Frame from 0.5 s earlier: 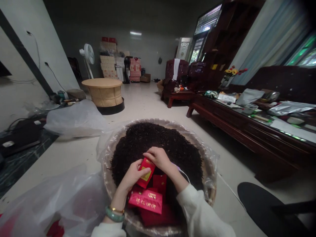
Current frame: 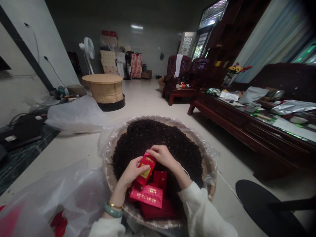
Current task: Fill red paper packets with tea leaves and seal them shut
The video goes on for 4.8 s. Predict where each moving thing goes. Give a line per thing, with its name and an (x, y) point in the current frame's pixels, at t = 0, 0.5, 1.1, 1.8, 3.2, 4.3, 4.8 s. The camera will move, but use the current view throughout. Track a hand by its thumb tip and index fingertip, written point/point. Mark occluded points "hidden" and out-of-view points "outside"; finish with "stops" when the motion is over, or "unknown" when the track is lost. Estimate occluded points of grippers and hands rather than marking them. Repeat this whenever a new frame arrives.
red packet with gold label: (146, 169) (30, 233) hidden hidden hidden hidden hidden
red packet with gold label: (146, 197) (146, 193) (142, 177) (145, 171) (149, 174) (147, 167) (143, 165)
left hand: (152, 166)/(150, 161) (138, 160)/(141, 161) (138, 176)/(138, 178) (143, 169)/(141, 160) (148, 170)/(145, 166) (143, 168)/(143, 162) (134, 158)/(140, 156)
right hand: (146, 150)/(150, 158) (119, 147)/(115, 150) (156, 161)/(151, 160) (151, 161)/(147, 153) (153, 161)/(152, 153) (154, 165)/(151, 168) (149, 162)/(140, 163)

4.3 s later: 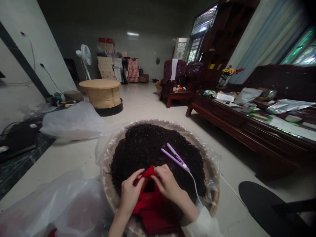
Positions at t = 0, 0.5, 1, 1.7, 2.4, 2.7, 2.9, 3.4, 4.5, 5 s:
red packet with gold label: (147, 176) (143, 174) (141, 162) (140, 167) (130, 162) (123, 163) (122, 162) (123, 160) (141, 150) (140, 147)
handful of dark tea leaves: hidden hidden hidden hidden hidden hidden hidden hidden (152, 136) (145, 138)
left hand: (143, 177)/(143, 170) (133, 167)/(140, 163) (136, 164)/(130, 152) (137, 171)/(137, 158) (131, 164)/(129, 154) (127, 163)/(122, 154) (126, 163)/(120, 154) (127, 161)/(121, 152) (142, 153)/(139, 144) (142, 150)/(138, 142)
right hand: (154, 174)/(152, 177) (149, 171)/(140, 172) unknown

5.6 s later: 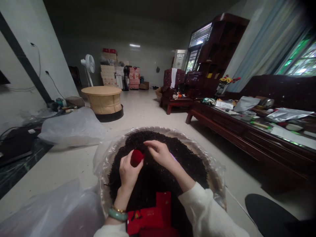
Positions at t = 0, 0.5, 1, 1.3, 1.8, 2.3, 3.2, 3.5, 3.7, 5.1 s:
red packet with gold label: (137, 158) (134, 160) (137, 160) (137, 159) (144, 161) (143, 161) (142, 166) (139, 166) (140, 166) (143, 173)
left hand: (141, 158)/(134, 150) (136, 161)/(133, 150) (140, 163)/(136, 152) (140, 162)/(136, 151) (145, 169)/(141, 158) (145, 171)/(141, 158) (146, 171)/(144, 169) (144, 171)/(141, 167) (145, 171)/(143, 167) (148, 169)/(147, 166)
right hand: (149, 148)/(142, 144) (144, 175)/(139, 167) (142, 154)/(139, 145) (140, 154)/(137, 149) (147, 150)/(149, 156) (147, 149)/(151, 156) (144, 152)/(151, 153) (150, 142)/(150, 145) (146, 149)/(143, 150) (162, 156)/(166, 152)

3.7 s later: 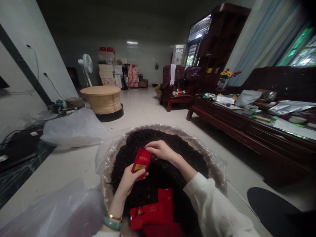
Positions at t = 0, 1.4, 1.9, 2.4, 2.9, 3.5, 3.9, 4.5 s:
purple heat sealer: hidden (172, 153) (175, 154) (156, 162) stops
red packet with gold label: (141, 164) (145, 171) (145, 173) (151, 179) (151, 180) (150, 176) (150, 177) (150, 179)
left hand: (146, 169)/(144, 165) (149, 167)/(148, 164) (147, 166)/(147, 164) (153, 170)/(154, 168) (148, 168)/(151, 167) (148, 165)/(147, 166) (148, 166)/(147, 165) (151, 158)/(151, 156)
right hand: (146, 147)/(144, 148) (163, 154)/(167, 149) (172, 156)/(172, 151) (154, 164)/(151, 158) (154, 162)/(152, 160) (155, 160)/(152, 158) (153, 160)/(151, 159) (152, 160)/(150, 160)

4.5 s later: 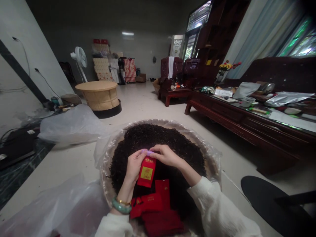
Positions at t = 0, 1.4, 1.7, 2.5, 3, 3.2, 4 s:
purple heat sealer: (151, 153) (151, 153) (151, 154) (153, 151) (159, 154) (161, 155) (169, 159)
red packet with gold label: (147, 172) (147, 170) (147, 172) (148, 168) (150, 171) (150, 173) outside
left hand: (148, 151)/(148, 150) (152, 157)/(152, 156) (149, 152)/(150, 151) (155, 161)/(152, 157) (157, 168)/(154, 162) (157, 170)/(155, 165) unknown
right hand: (149, 154)/(147, 154) (150, 153)/(149, 154) (150, 155)/(148, 155) (153, 151)/(151, 151) (149, 151)/(151, 154) (147, 153)/(153, 159) (115, 160)/(109, 159)

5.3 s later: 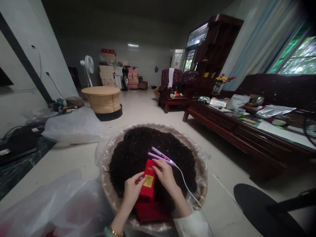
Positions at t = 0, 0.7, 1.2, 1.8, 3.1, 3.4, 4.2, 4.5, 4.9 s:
red packet with gold label: (149, 179) (143, 177) (141, 172) (142, 160) (136, 155) (134, 154) (135, 153) stops
left hand: (145, 178)/(145, 173) (145, 173)/(146, 174) (141, 166)/(146, 165) (141, 157)/(144, 160) (135, 158)/(135, 148) (136, 156)/(134, 148) (137, 156)/(134, 148) (137, 156)/(134, 148) (139, 155)/(136, 146)
right hand: (154, 166)/(151, 160) (151, 169)/(146, 161) (148, 164)/(146, 169) (140, 165)/(142, 171) (155, 136)/(148, 141) (157, 152)/(153, 147) (166, 149)/(164, 147) (162, 151)/(161, 145) (163, 144)/(162, 142)

